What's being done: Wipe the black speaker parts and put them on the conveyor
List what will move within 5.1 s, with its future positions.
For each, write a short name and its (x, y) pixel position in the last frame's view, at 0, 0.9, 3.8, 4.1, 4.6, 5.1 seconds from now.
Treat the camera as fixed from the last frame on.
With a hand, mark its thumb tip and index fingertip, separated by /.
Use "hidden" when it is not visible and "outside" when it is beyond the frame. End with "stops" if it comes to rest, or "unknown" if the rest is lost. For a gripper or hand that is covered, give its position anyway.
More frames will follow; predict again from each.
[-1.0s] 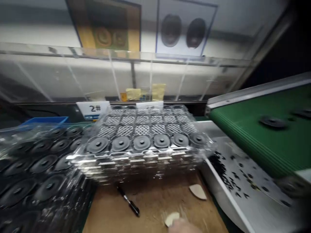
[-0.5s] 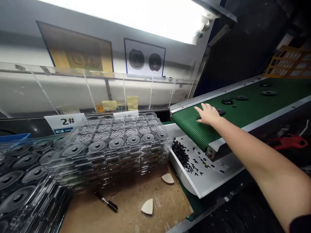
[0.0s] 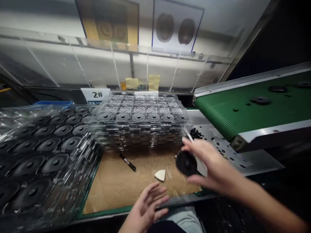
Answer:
black speaker part: (186, 163) (144, 203) hidden hidden hidden hidden
black speaker part: (260, 100) hidden (236, 118) (176, 205) (152, 219) (130, 201)
right hand: (188, 169)/(187, 136) (146, 199)/(153, 165) (233, 119)/(227, 101) (179, 219)/(170, 173) outside/(142, 194) (159, 178)/(161, 175)

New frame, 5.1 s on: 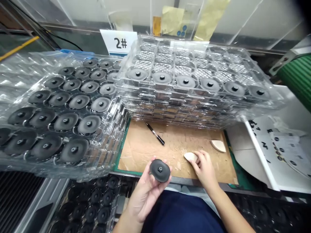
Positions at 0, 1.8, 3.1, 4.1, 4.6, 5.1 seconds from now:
black speaker part: (160, 170) hidden (189, 186) (240, 205) (223, 209) (193, 185)
white wedge sponge: (190, 157) hidden (196, 202) (251, 185) (239, 190) hidden
right hand: (191, 158)/(191, 153) (224, 185)/(204, 178) (210, 208)/(194, 204) (268, 193)/(260, 182) (250, 201)/(225, 194) (210, 173)/(193, 167)

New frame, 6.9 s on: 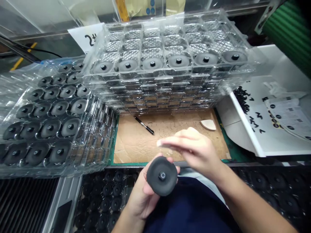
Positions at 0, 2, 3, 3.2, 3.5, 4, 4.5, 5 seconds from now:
black speaker part: hidden (155, 170) (163, 167) (159, 151) (160, 154) (153, 165) (163, 166) (168, 167)
white wedge sponge: hidden (154, 182) (191, 167) (187, 163) (188, 161) (184, 153) (182, 147) hidden
right hand: (171, 152)/(159, 153) (164, 188)/(147, 184) (187, 161)/(181, 156) (187, 159)/(182, 155) (185, 156)/(180, 154) (165, 167)/(151, 158) (183, 146)/(175, 142) (185, 163)/(171, 159)

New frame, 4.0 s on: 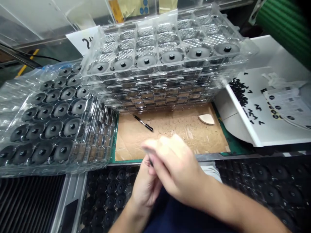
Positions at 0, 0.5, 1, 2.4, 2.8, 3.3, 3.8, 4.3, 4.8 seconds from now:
black speaker part: (150, 157) (159, 157) (164, 158) (160, 153) (155, 159) (156, 151) (148, 157) (157, 162) (150, 162)
white wedge sponge: (182, 146) (179, 140) hidden (150, 136) (170, 138) (183, 139) (174, 155) (169, 147) (169, 165)
left hand: (154, 165)/(160, 144) (147, 157)/(160, 144) (156, 158)/(163, 144) (159, 154)/(160, 144) (162, 153)/(162, 141) (148, 153)/(153, 139) (138, 156)/(148, 142) (143, 165)/(155, 144) (141, 162)/(150, 144)
right hand: (159, 156)/(147, 149) (180, 140)/(172, 136) (180, 153)/(165, 149) (157, 145)/(148, 141) (158, 150)/(146, 144) (180, 141)/(180, 134) (176, 159)/(166, 155) (175, 160)/(162, 157) (173, 162)/(160, 160)

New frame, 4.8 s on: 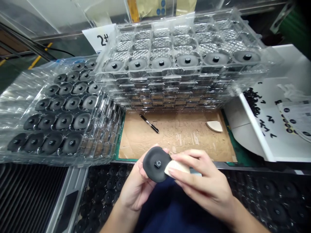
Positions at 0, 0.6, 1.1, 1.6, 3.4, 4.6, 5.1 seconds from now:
black speaker part: (157, 164) (158, 159) (171, 170) (174, 186) hidden hidden hidden
white wedge sponge: (176, 169) (186, 143) (188, 139) stops
left hand: (150, 164)/(158, 145) (157, 173)/(142, 143) (180, 186)/(152, 139) (184, 209)/(164, 143) outside/(251, 214) unknown
right hand: (181, 167)/(168, 163) (183, 144)/(183, 138) (182, 175)/(180, 168) (185, 197)/(186, 192) outside outside unknown

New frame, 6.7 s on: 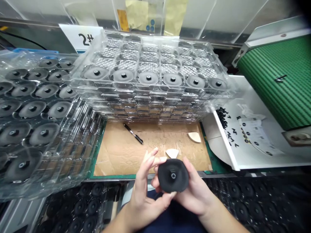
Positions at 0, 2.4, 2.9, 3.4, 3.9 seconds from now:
black speaker part: outside outside outside (303, 145) (234, 203)
right hand: (183, 157)/(159, 167) outside outside outside outside/(270, 177)

